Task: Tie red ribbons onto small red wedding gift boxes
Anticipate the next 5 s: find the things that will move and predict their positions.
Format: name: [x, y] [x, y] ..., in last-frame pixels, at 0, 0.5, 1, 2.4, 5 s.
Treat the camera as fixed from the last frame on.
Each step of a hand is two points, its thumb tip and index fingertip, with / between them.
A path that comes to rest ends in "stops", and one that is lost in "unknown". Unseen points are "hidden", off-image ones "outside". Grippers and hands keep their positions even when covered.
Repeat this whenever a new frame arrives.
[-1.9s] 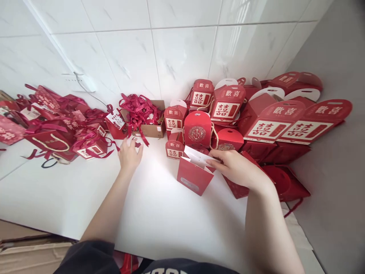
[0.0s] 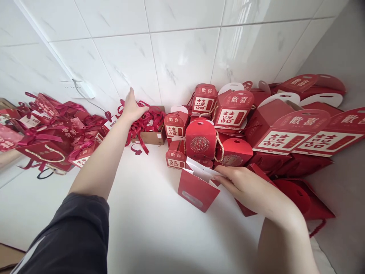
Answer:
short red ribbon strap with flower end: [137, 151] [137, 151] [137, 151] [136, 153] [170, 192]
left hand: [148, 108]/[139, 95] [163, 149]/[165, 148] [158, 151]/[158, 146] [140, 154]/[139, 149] [107, 107]/[114, 103]

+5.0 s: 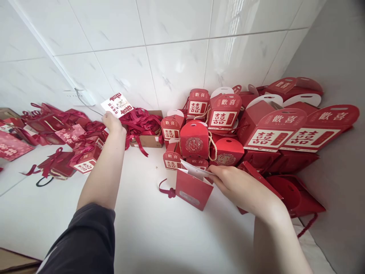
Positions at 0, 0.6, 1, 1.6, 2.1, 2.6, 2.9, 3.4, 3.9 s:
red gift box with oval window: [194, 186] [196, 190] [196, 196] [197, 207] [195, 187] [200, 181] [200, 179] [198, 193] [198, 183]
white printed wedding tag card: [117, 105] [145, 173] [145, 180] stops
left hand: [108, 113]/[115, 110] [140, 162]/[138, 157] [186, 193]/[190, 185] [193, 233]/[193, 229] [188, 191]/[185, 172] [188, 185]/[194, 177] [187, 182]/[193, 178] [196, 213]/[194, 178] [184, 181]/[187, 181]
right hand: [213, 175]/[215, 184] [214, 171]/[217, 183] [213, 180]/[219, 192] [222, 197]/[228, 207] [207, 174]/[212, 182] [209, 186]/[204, 176] [211, 184]/[203, 179] [200, 200]/[202, 180] [206, 191]/[217, 177]

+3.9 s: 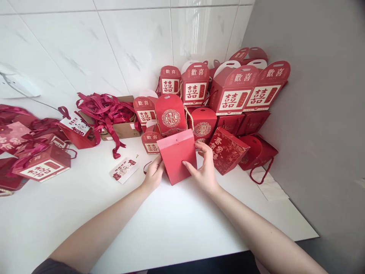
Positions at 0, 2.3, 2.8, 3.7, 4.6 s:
red gift box with oval window: [179, 158] [181, 170] [181, 170] [181, 173] [181, 175]
white printed wedding tag card: [124, 170] [118, 128] [156, 141] [156, 143] [178, 160]
left hand: [166, 160]/[169, 160] [104, 139]/[98, 139] [135, 135]/[140, 140] [141, 132]/[147, 137] [161, 151]/[169, 149]
right hand: [187, 161]/[195, 146] [196, 156]/[195, 157] [196, 156]/[195, 156] [196, 157]/[194, 156] [196, 157]/[191, 145]

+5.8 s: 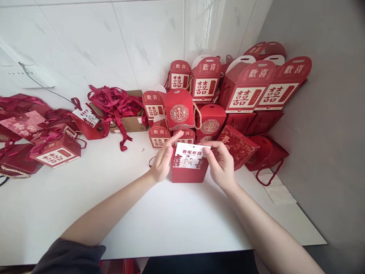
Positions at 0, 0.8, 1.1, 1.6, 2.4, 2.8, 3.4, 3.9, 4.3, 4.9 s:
tiny gold fastener pin: [143, 149] [143, 149] [143, 149] [143, 149] hidden hidden [151, 142] [194, 144] hidden hidden
left hand: [171, 148]/[181, 132] [176, 150]/[185, 135] [175, 151]/[186, 137] [176, 151]/[187, 137] [153, 168]/[152, 165] [146, 151]/[145, 149] [153, 143]/[153, 140] [191, 146]/[195, 140] [191, 149]/[197, 146] unknown
right hand: [206, 149]/[203, 147] [204, 153]/[196, 148] [205, 153]/[196, 150] [204, 154]/[195, 151] [201, 155]/[194, 150] [200, 155]/[194, 150] [200, 155]/[194, 150] [200, 153]/[195, 150] [199, 152]/[195, 147] [205, 160]/[200, 161]

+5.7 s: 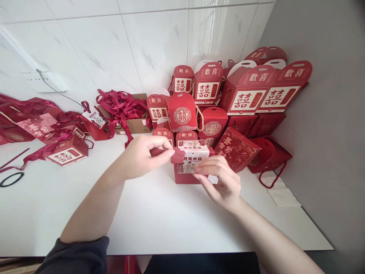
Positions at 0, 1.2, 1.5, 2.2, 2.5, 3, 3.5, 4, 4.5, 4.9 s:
red gift box with oval window: [189, 172] [199, 163] [189, 174] [188, 174] [189, 173] [188, 174] [187, 175] [185, 176] stops
short red ribbon strap with flower end: [174, 155] [179, 173] [184, 159] [178, 161] [187, 153] [180, 163] [185, 156] [179, 160] [174, 166] [176, 163]
tiny gold fastener pin: hidden [185, 178] [191, 164] hidden hidden hidden hidden [189, 160] stops
left hand: [171, 151]/[167, 157] [180, 177]/[187, 171] [180, 153]/[194, 151] [190, 150]/[198, 146] [188, 154]/[197, 146] [192, 156]/[197, 151] [185, 160]/[188, 160] [187, 161]/[189, 160] [188, 159]/[187, 159] [188, 161]/[191, 159]
right hand: [197, 173]/[197, 173] [186, 183]/[185, 178] [194, 171]/[195, 172] [196, 168]/[195, 170] [201, 163]/[200, 164] [200, 167]/[196, 168] [198, 163]/[197, 165] [195, 166]/[191, 167] stops

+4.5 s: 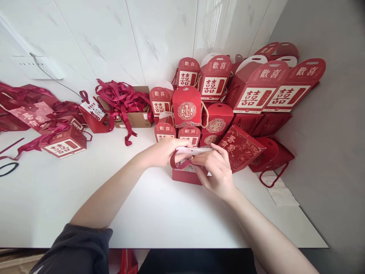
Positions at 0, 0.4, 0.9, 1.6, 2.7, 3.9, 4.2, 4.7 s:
red gift box with oval window: [186, 173] [187, 173] [188, 173] [188, 173] [191, 174] [198, 178] stops
white printed wedding tag card: [189, 160] [189, 162] [190, 162] [191, 160] [192, 167] [203, 165] [200, 167] [199, 169]
short red ribbon strap with flower end: [177, 162] [180, 159] [182, 155] [181, 161] [191, 148] [204, 139] [202, 140] [205, 147]
left hand: [192, 155]/[190, 155] [192, 157]/[194, 155] [191, 158]/[195, 157] [192, 157]/[195, 156] [198, 159]/[196, 156] [198, 153]/[197, 164] [199, 149]/[188, 164] [201, 152]/[201, 154]
right hand: [197, 163]/[193, 165] [199, 163]/[196, 165] [198, 161]/[195, 161] [198, 163]/[194, 163] [204, 156]/[203, 157] [206, 154]/[204, 155] [204, 155]/[202, 155] [203, 156]/[201, 155]

